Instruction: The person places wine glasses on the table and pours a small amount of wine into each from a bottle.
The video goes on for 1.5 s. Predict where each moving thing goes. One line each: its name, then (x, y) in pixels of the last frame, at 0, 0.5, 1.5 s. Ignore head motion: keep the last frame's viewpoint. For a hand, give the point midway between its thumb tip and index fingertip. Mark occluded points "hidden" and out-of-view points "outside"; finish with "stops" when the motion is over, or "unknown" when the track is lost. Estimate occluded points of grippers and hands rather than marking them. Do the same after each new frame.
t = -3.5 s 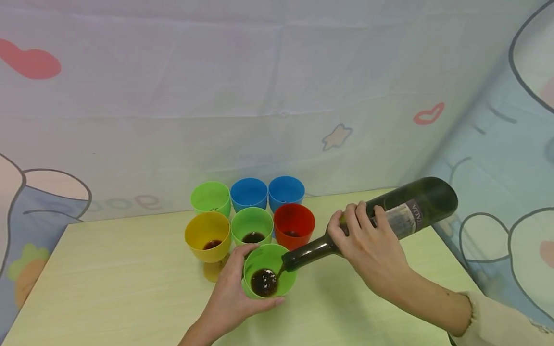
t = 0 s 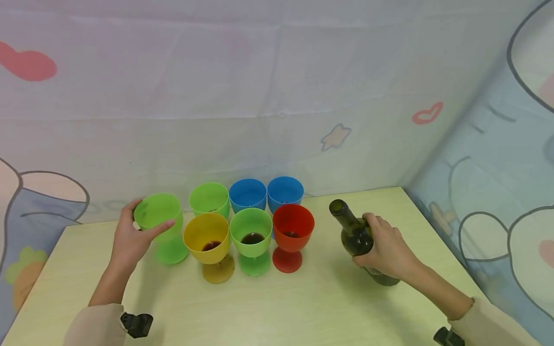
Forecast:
green plastic goblet: (163, 225) (172, 218) hidden
dark green wine bottle: (364, 240) (363, 229) hidden
right hand: (351, 233) (351, 221) unknown

